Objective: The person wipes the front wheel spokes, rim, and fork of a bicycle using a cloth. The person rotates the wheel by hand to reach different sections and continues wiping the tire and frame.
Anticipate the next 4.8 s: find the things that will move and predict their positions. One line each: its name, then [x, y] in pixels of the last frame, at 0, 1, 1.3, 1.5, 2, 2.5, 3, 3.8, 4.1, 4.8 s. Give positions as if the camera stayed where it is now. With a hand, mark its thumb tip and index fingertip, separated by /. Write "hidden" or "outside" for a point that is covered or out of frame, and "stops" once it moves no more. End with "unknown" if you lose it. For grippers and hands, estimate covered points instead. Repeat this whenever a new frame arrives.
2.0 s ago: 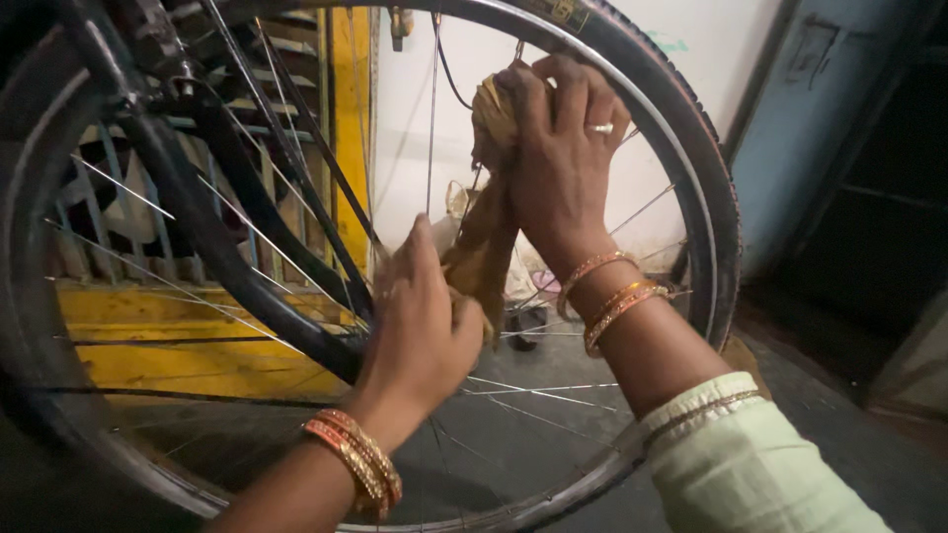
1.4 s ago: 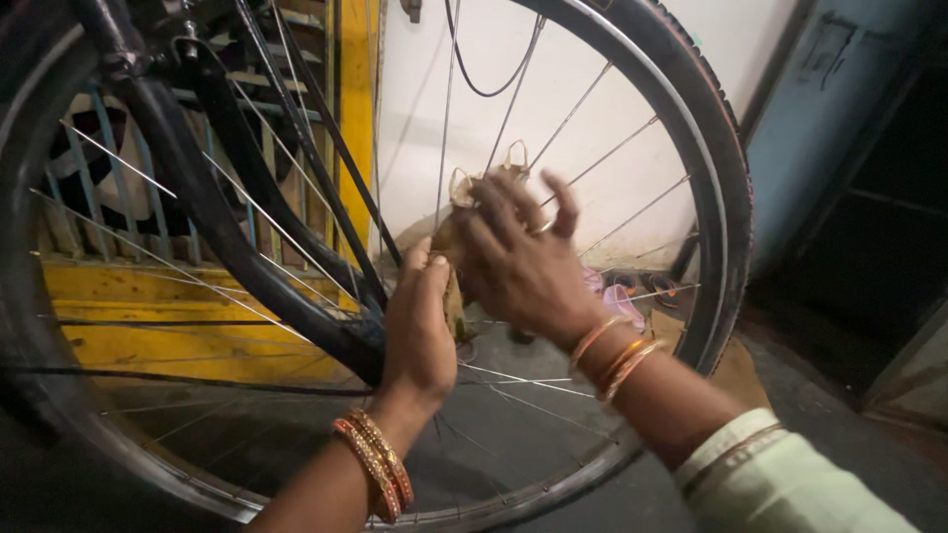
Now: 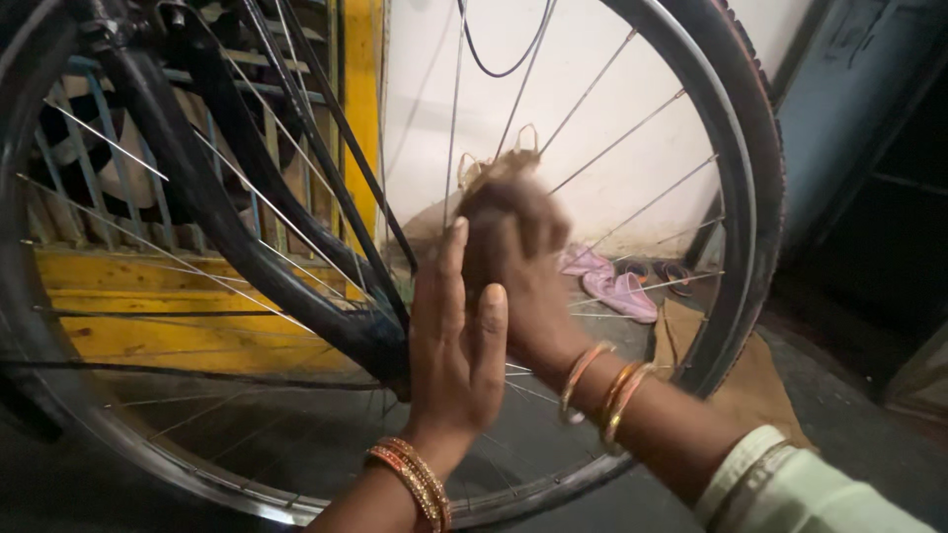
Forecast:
brown cloth: [496, 200] [481, 191] [548, 123] [529, 138] [528, 213] [517, 276] [575, 248] [502, 301] [540, 296] [505, 319]
left hand: [495, 292]/[458, 222] [514, 253]/[499, 220] [506, 242]/[456, 196] [506, 257]/[470, 200] [543, 324]/[483, 244] [516, 370]/[501, 346] [494, 346]/[496, 314] [513, 300]/[469, 242] [514, 286]/[499, 285] [540, 312]/[496, 269]
right hand: [466, 273]/[481, 210] [508, 180]/[488, 195] [592, 85]/[591, 67] [592, 110]/[534, 119] [539, 201]/[548, 162] [511, 294]/[500, 231] [594, 213]/[578, 190] [498, 338]/[489, 283] [544, 310]/[536, 274] [503, 336]/[483, 294]

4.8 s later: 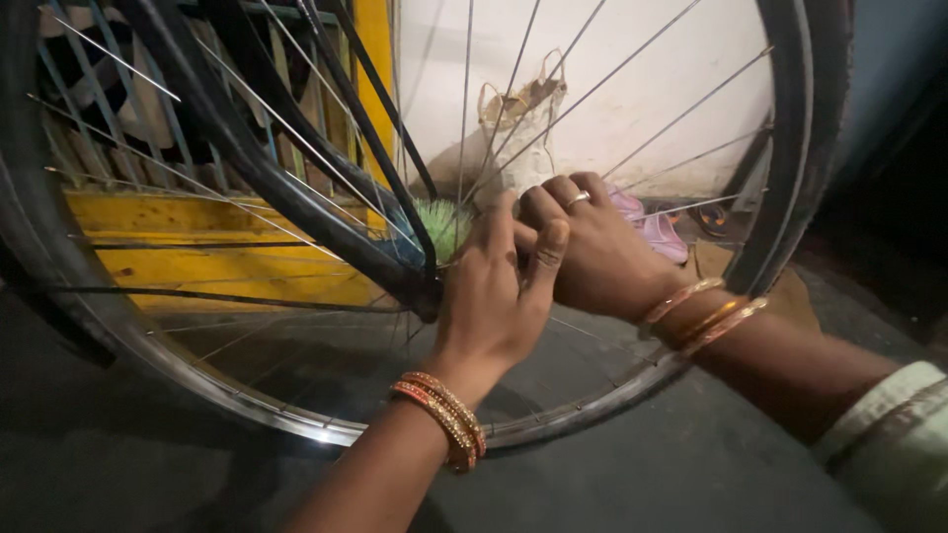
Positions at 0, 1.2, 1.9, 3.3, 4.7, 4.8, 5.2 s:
brown cloth: [526, 244] [621, 161] [555, 239] [683, 217] [551, 283] [558, 286] [636, 294]
left hand: [563, 226]/[517, 188] [527, 318]/[545, 236] [533, 311]/[526, 242] [572, 320]/[578, 239] [546, 337]/[536, 290] [545, 330]/[540, 285] [541, 331]/[540, 272]
right hand: [524, 262]/[504, 218] [631, 174]/[599, 167] [552, 249]/[556, 216] [681, 220]/[664, 206] [563, 312]/[545, 268] [575, 318]/[554, 274] [639, 311]/[625, 277]

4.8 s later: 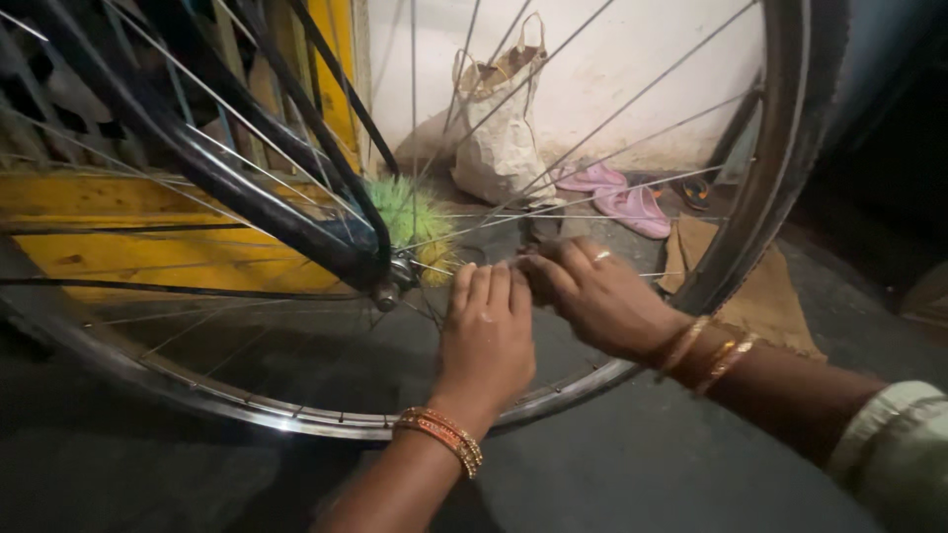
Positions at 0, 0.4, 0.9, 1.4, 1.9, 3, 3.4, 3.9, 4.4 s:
brown cloth: [533, 269] [615, 276] [517, 286] [507, 278] [532, 269] [636, 278] [610, 267] [615, 274] [540, 262]
left hand: [520, 316]/[515, 269] [516, 317]/[513, 255] [483, 311]/[494, 260] [460, 333]/[473, 258] [496, 331]/[519, 260] [530, 331]/[528, 266] [528, 331]/[529, 265] [529, 340]/[531, 265] [533, 337]/[523, 263]
right hand: [551, 302]/[529, 256] [618, 294]/[605, 258] [530, 318]/[508, 263] [510, 303]/[500, 265] [527, 300]/[513, 270] [648, 290]/[630, 256] [613, 283]/[595, 255] [642, 295]/[608, 259] [554, 293]/[538, 255]

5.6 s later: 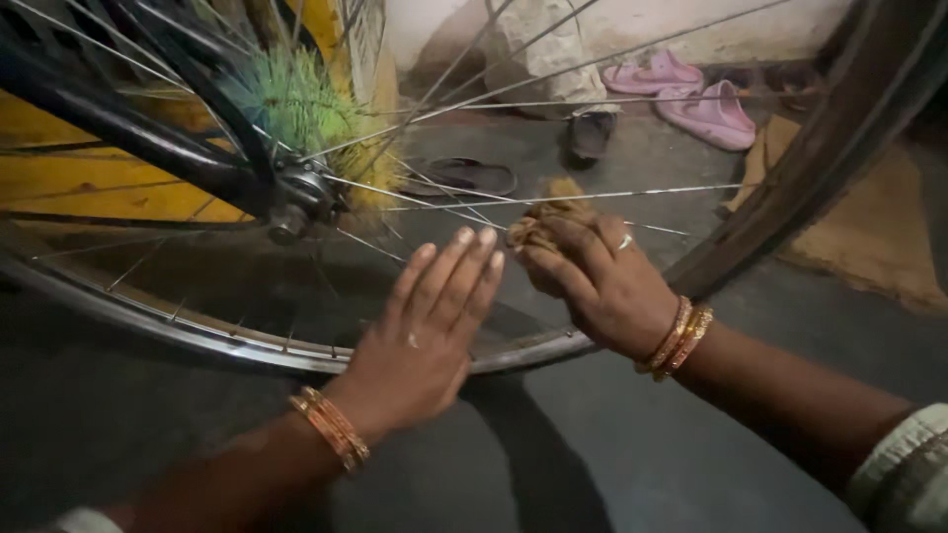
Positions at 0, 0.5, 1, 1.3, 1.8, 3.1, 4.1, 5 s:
brown cloth: [548, 225] [585, 253] [546, 243] [584, 260] [531, 250] [389, 302] [422, 306] [505, 312]
left hand: [465, 343]/[493, 256] [451, 323]/[505, 228] [414, 306]/[453, 237] [409, 303]/[437, 244] [424, 283]/[420, 280] [360, 297]/[360, 289] [387, 307]/[433, 272] [401, 323]/[434, 251]
right hand: [553, 275]/[534, 247] [586, 273]/[569, 234] [544, 262]/[539, 227] [577, 270]/[572, 231] [542, 262]/[525, 220] [391, 296]/[381, 279] [420, 298]/[414, 244] [519, 323]/[506, 289]

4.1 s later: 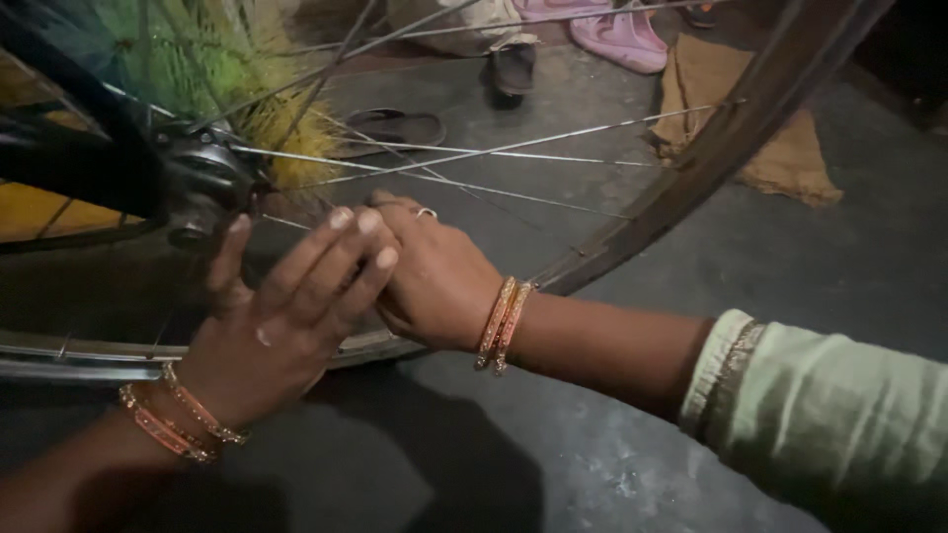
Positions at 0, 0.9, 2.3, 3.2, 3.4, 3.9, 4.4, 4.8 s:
brown cloth: [379, 289] [467, 277] [418, 268] [429, 246] [439, 254] [443, 190] [497, 141] [414, 199]
left hand: [339, 298]/[389, 250] [361, 314]/[386, 226] [378, 314]/[387, 228] [384, 269]/[392, 195] [380, 276]/[392, 209] [391, 278]/[416, 204] [393, 265]/[408, 135] [403, 263]/[377, 132]
right hand: [375, 280]/[356, 220] [484, 286]/[465, 253] [435, 278]/[416, 235] [425, 258]/[411, 195] [452, 284]/[437, 219] [427, 161]/[388, 86] [512, 135]/[487, 87] [422, 211]/[388, 97]

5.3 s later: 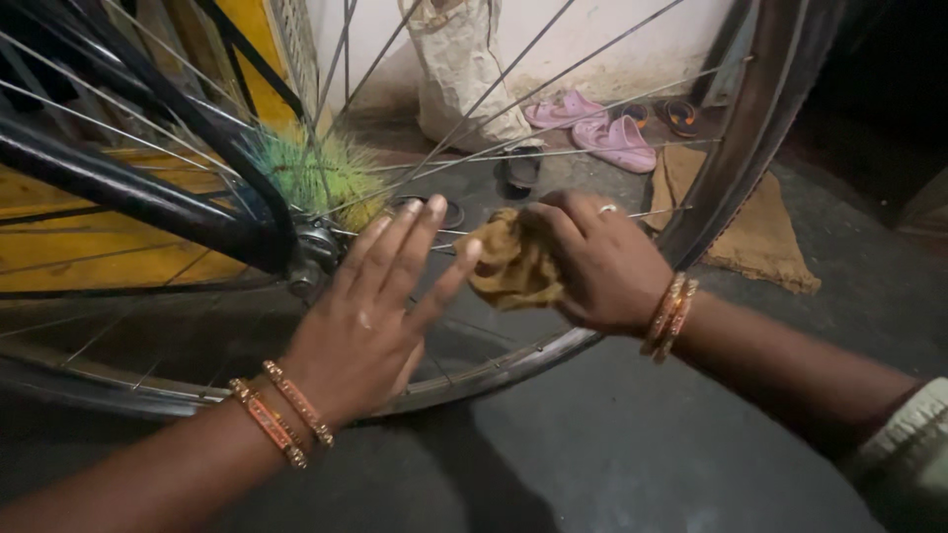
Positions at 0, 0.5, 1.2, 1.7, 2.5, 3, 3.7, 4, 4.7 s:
brown cloth: [515, 262] [431, 273] [443, 236] [465, 233] [481, 209] [539, 123] [597, 14] [452, 147] [479, 182]
left hand: [420, 330]/[474, 239] [440, 324]/[411, 186] [444, 291]/[385, 138] [442, 283]/[355, 125] [432, 285]/[370, 115] [465, 244]/[424, 126] [457, 259]/[475, 132] [449, 274]/[452, 193] [442, 267]/[434, 150]
right hand: [548, 284]/[526, 207] [432, 285]/[405, 221] [438, 247]/[419, 207] [423, 209]/[393, 141] [463, 224]/[420, 134] [493, 97]/[476, 52] [589, 17]/outside [476, 216]/[456, 175] [492, 191]/[478, 134]

